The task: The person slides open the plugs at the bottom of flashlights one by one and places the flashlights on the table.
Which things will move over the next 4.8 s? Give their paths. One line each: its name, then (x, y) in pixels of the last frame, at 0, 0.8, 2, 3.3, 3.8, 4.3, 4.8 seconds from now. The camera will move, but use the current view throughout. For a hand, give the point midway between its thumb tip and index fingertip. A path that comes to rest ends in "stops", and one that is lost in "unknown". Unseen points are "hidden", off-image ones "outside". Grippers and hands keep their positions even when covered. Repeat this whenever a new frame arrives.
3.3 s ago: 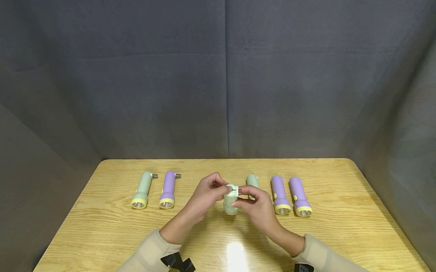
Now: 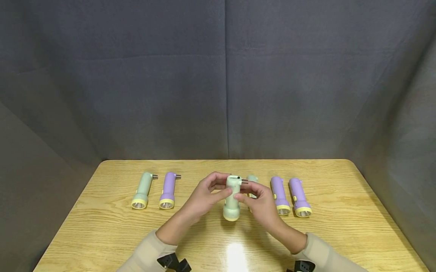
mint green flashlight with yellow rim: (232, 198) (232, 198) (226, 189) (221, 185) (211, 186) (206, 188) (201, 190)
left hand: (232, 181) (229, 182) (222, 174) (217, 174) (208, 176) (202, 178) (198, 180)
right hand: (235, 187) (235, 185) (229, 193) (224, 186) (214, 186) (208, 189) (204, 189)

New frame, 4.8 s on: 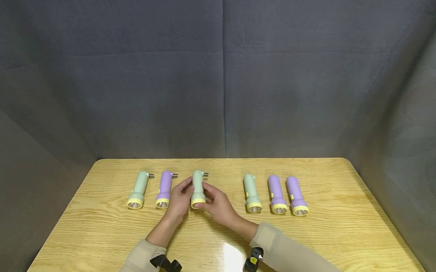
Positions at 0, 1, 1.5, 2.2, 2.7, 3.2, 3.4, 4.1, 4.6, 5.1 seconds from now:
left hand: (195, 179) (191, 180) (191, 179) (190, 178) (190, 179) (190, 178) (191, 176) (205, 179) (219, 180) (233, 179)
right hand: (201, 189) (196, 189) (195, 189) (195, 188) (195, 188) (195, 188) (196, 191) (214, 201) (238, 196) (250, 192)

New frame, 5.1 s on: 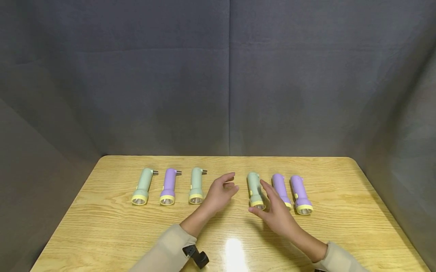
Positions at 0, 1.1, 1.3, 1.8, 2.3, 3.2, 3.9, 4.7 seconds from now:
mint green flashlight with yellow rim: (255, 190) (255, 190) (255, 190) (254, 189) (254, 189) (253, 188) (250, 187) (245, 188)
left hand: (237, 177) (248, 180) (250, 180) (250, 180) (250, 180) (250, 178) (247, 178) (241, 178)

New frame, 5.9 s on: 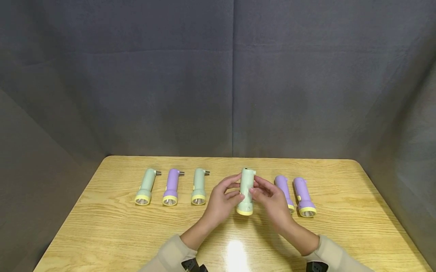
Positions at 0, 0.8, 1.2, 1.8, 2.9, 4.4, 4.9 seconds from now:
mint green flashlight with yellow rim: (246, 191) (246, 193) (245, 193) (246, 194) (243, 195) (238, 197) (238, 197)
right hand: (251, 180) (247, 181) (247, 183) (248, 186) (244, 192) (240, 194) (240, 194)

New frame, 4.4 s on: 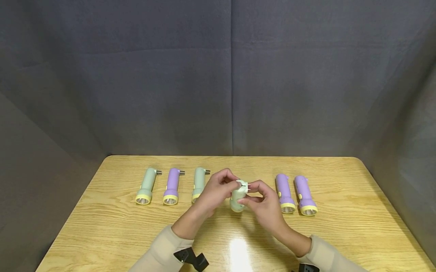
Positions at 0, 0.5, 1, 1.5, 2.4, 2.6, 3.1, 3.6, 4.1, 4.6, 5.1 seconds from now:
mint green flashlight with yellow rim: (238, 196) (238, 196) (239, 196) (240, 197) (243, 193) (244, 193) (245, 191) stops
left hand: (239, 181) (239, 182) (239, 182) (241, 179) (242, 179) (241, 180) (241, 181) (241, 180) (240, 174) stops
right hand: (241, 193) (240, 193) (240, 192) (242, 190) (246, 187) (247, 186) (248, 183) (247, 183) (250, 183) (246, 195) (245, 195)

